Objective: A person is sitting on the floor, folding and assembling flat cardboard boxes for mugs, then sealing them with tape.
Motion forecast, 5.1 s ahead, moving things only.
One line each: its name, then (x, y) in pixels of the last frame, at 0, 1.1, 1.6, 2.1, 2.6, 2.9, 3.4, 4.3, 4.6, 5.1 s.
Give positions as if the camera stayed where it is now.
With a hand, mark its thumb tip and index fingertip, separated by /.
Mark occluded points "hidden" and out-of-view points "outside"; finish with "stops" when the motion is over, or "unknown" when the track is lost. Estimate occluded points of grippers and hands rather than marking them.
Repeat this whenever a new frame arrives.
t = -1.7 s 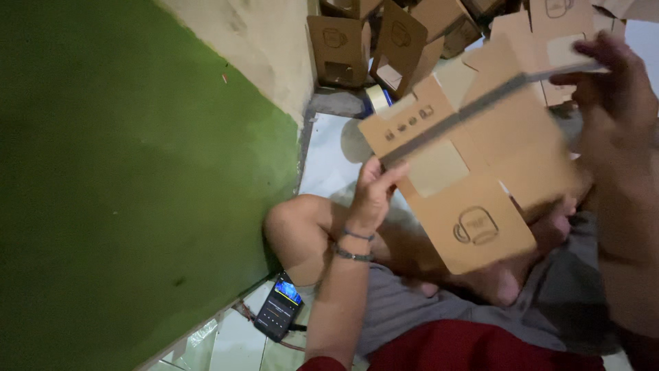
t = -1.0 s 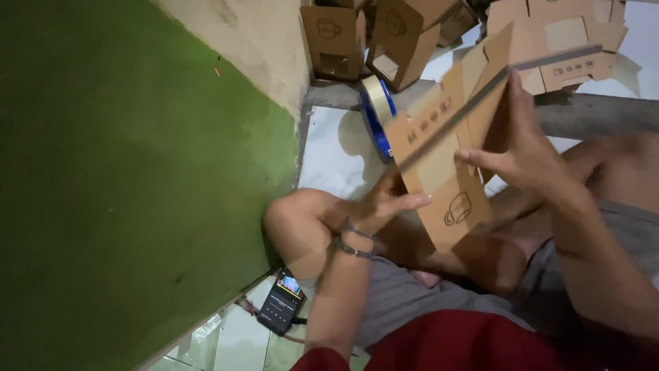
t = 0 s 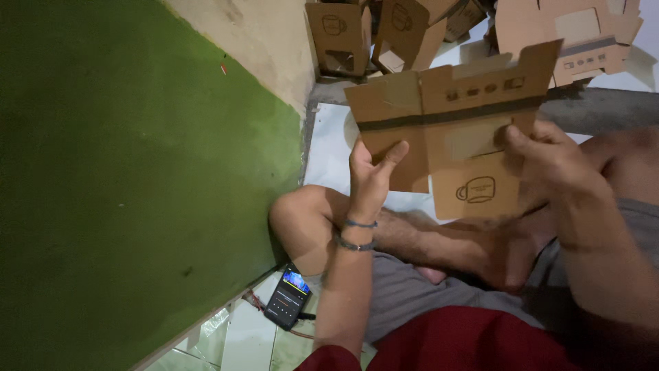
brown cardboard mug box with window: (453, 129) (489, 176) (468, 195) (477, 204) (497, 188) (454, 142) (461, 133) (445, 140) (463, 131) (460, 146)
left hand: (405, 149)/(389, 126) (441, 178)/(419, 115) (414, 167)/(430, 139) (406, 164)/(401, 191) (452, 172)/(442, 153) (448, 179)/(428, 151) (458, 177)/(419, 117) (454, 176)/(418, 121) (470, 176)/(450, 136) (446, 170)/(440, 174)
right hand: (510, 137)/(496, 142) (578, 133)/(565, 123) (528, 125)/(510, 143) (523, 111)/(505, 149) (580, 95)/(566, 96) (574, 126)/(531, 113) (520, 110)/(524, 86) (471, 184)/(462, 152) (484, 171)/(474, 168) (504, 170)/(504, 157)

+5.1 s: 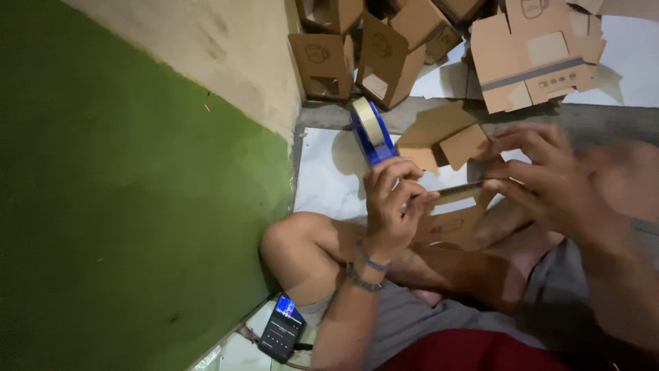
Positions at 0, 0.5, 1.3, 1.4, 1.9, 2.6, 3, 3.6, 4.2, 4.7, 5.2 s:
brown cardboard mug box with window: (445, 170) (428, 138) (406, 157) (398, 155) (398, 158) (392, 157) (390, 168) (371, 176) (318, 156) (330, 153) (332, 151)
left hand: (433, 197)/(427, 199) (435, 201)/(431, 175) (411, 215)/(416, 189) (416, 216)/(413, 197) (417, 210)/(413, 192) (409, 228)/(411, 219) (398, 227)/(404, 204) (374, 217)/(378, 201) (307, 185)/(305, 162) (318, 180)/(316, 160) (319, 180)/(315, 160)
right hand: (490, 191)/(489, 178) (446, 197)/(450, 194) (469, 190)/(435, 141) (449, 178)/(432, 149) (431, 174)/(431, 128) (425, 198)/(411, 137) (432, 190)/(412, 144) (414, 198)/(397, 144) (381, 185)/(398, 153) (382, 153)/(393, 155) (403, 160)/(401, 166)

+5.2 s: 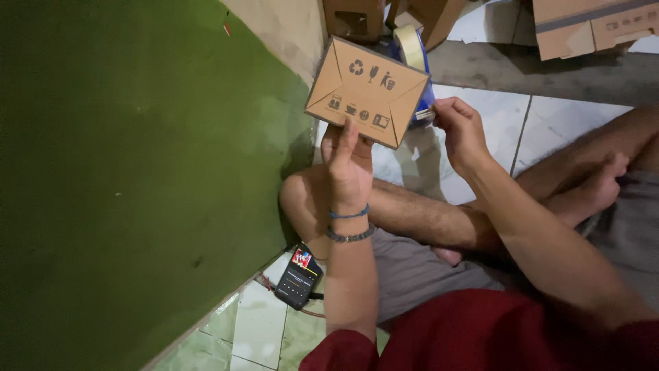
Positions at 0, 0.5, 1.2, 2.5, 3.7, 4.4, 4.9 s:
brown cardboard mug box with window: (367, 93) (361, 93) (365, 94) (428, 103) (436, 111) (436, 128) (636, 63)
strip of clear tape: hidden (421, 133) (430, 129) (484, 120) hidden hidden hidden
left hand: (350, 126)/(346, 103) (349, 124)/(339, 100) (355, 128)/(340, 102) (449, 157)/(448, 130) (434, 157)/(432, 128) (498, 185)/(484, 163) (442, 133)/(454, 122)
right hand: (438, 110)/(436, 117) (445, 126)/(443, 135) (444, 119)/(442, 133) (489, 134)/(510, 107) (520, 150)/(542, 78) (499, 159)/(517, 80) unknown

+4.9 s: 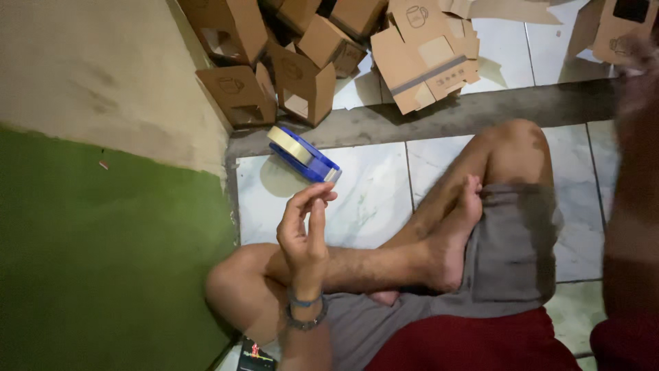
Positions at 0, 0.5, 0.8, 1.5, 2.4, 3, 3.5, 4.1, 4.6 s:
brown cardboard mug box with window: (449, 117) (568, 40) hidden hidden hidden hidden hidden hidden hidden
brown cardboard mug box with window: (424, 57) (419, 62) (415, 61) (361, 207) (350, 195) (349, 195) (332, 189) (350, 221) (371, 232)
left hand: (318, 207)/(327, 195) (324, 199)/(334, 189) (327, 195)/(338, 188) (305, 203)/(328, 177) (363, 235)/(362, 191) (341, 210)/(301, 178) (329, 202)/(257, 178) (350, 218)/(309, 164) (338, 217)/(332, 186)

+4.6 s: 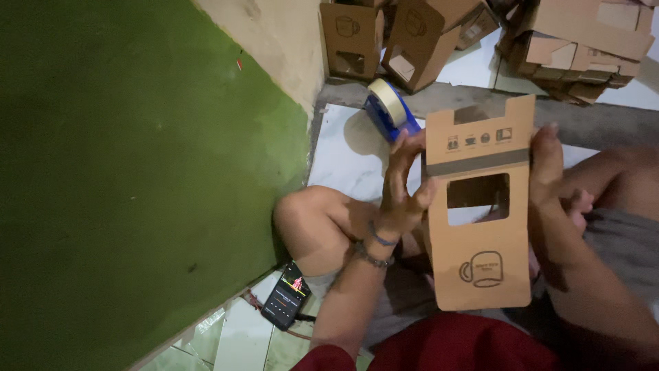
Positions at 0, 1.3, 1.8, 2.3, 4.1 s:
brown cardboard mug box with window: (479, 201) (484, 204) (479, 217) (519, 206) (487, 215)
left hand: (435, 180)/(437, 148) (425, 162)/(438, 138) (412, 177)/(438, 167) (398, 154)/(422, 135) (439, 170)/(430, 148)
right hand: (546, 131)/(525, 131) (542, 126)/(502, 134) (510, 130)/(483, 149) (564, 128)/(529, 141) (567, 158)/(565, 145)

